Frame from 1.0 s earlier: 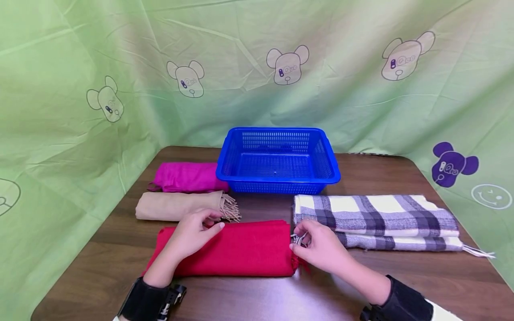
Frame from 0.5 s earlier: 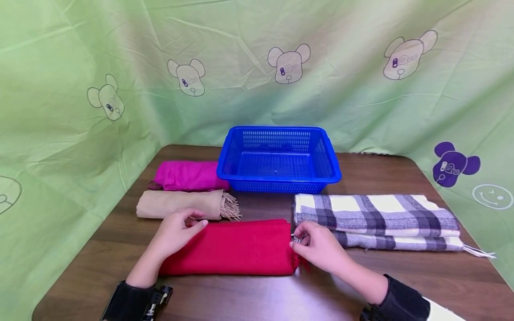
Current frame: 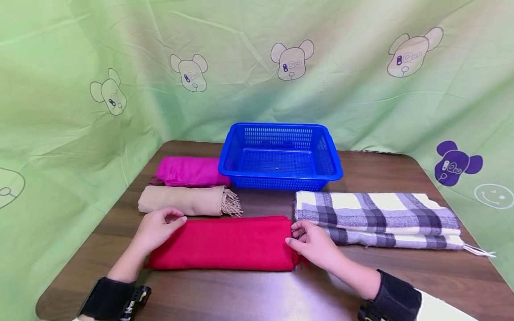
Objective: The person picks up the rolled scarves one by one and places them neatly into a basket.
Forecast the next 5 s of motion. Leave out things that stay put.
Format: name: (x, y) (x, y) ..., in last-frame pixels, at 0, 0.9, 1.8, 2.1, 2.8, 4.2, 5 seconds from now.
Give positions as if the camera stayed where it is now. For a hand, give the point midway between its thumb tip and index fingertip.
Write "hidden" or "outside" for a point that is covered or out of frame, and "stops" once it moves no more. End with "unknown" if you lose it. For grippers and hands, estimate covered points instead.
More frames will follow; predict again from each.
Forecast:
red scarf: (224, 243) (224, 243) (224, 244) (223, 244) (222, 246) (235, 243) (252, 230)
left hand: (180, 220) (167, 230) (180, 233) (180, 233) (176, 230) (182, 224) (196, 211)
right hand: (291, 241) (288, 237) (277, 239) (276, 238) (276, 240) (293, 232) (313, 212)

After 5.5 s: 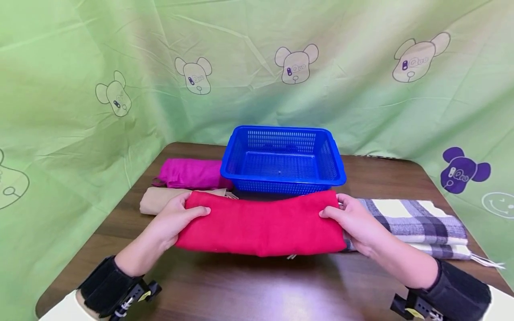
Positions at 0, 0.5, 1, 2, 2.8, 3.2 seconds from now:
red scarf: (262, 226) (269, 215) (274, 201) (279, 177) (284, 162) (285, 154)
left hand: (206, 207) (214, 195) (218, 181) (228, 163) (237, 146) (239, 138)
right hand: (322, 209) (329, 198) (333, 187) (335, 163) (337, 148) (336, 140)

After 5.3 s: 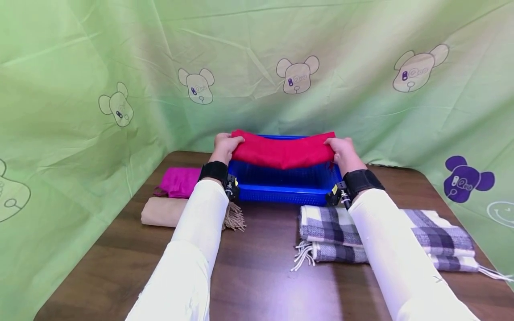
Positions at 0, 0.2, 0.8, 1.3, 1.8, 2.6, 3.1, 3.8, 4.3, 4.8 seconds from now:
red scarf: (283, 152) (284, 152) (284, 171) stops
left hand: (240, 136) (240, 135) (237, 134) (238, 135) (236, 138) (237, 144) (243, 155) (260, 180) (278, 204) (288, 219)
right hand: (333, 141) (334, 141) (341, 137) (338, 138) (338, 143) (336, 151) (338, 159) (350, 176) (359, 185) (364, 191)

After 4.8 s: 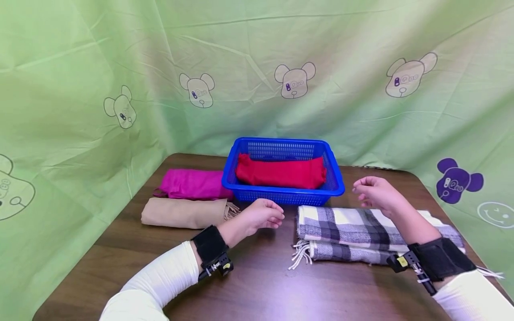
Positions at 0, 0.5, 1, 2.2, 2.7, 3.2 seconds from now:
left hand: (285, 218) (292, 223) (298, 227) (301, 228) (303, 224) (306, 221)
right hand: (357, 191) (362, 196) (377, 200) (430, 210) (450, 219) (455, 230)

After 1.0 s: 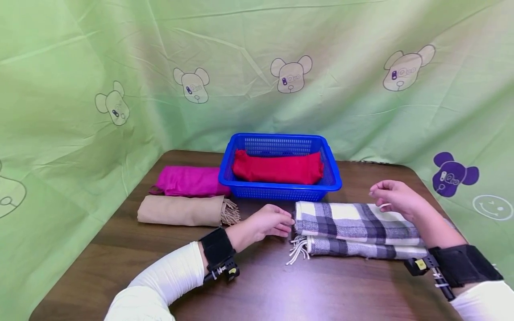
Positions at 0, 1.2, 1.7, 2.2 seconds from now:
right hand: (375, 196) (426, 205) (446, 213) (451, 224)

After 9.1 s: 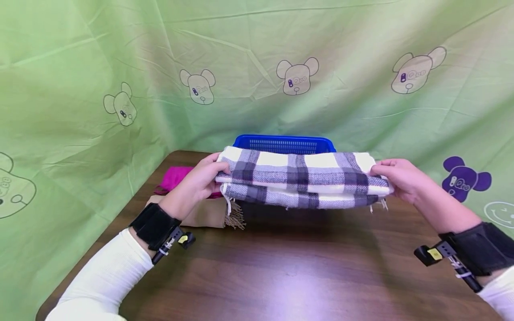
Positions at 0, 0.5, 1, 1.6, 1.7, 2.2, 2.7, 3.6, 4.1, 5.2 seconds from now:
white and gray plaid scarf: (304, 179) (301, 170) (299, 163) (295, 155) (294, 154) (291, 150) (288, 144) (288, 143) (284, 161) (284, 161)
left hand: (230, 166) (232, 157) (233, 150) (233, 143) (233, 143) (232, 138) (232, 131) (231, 131) (224, 131) (221, 148)
right hand: (374, 174) (367, 166) (362, 158) (355, 148) (354, 147) (348, 143) (346, 136) (345, 136) (355, 131) (335, 152)

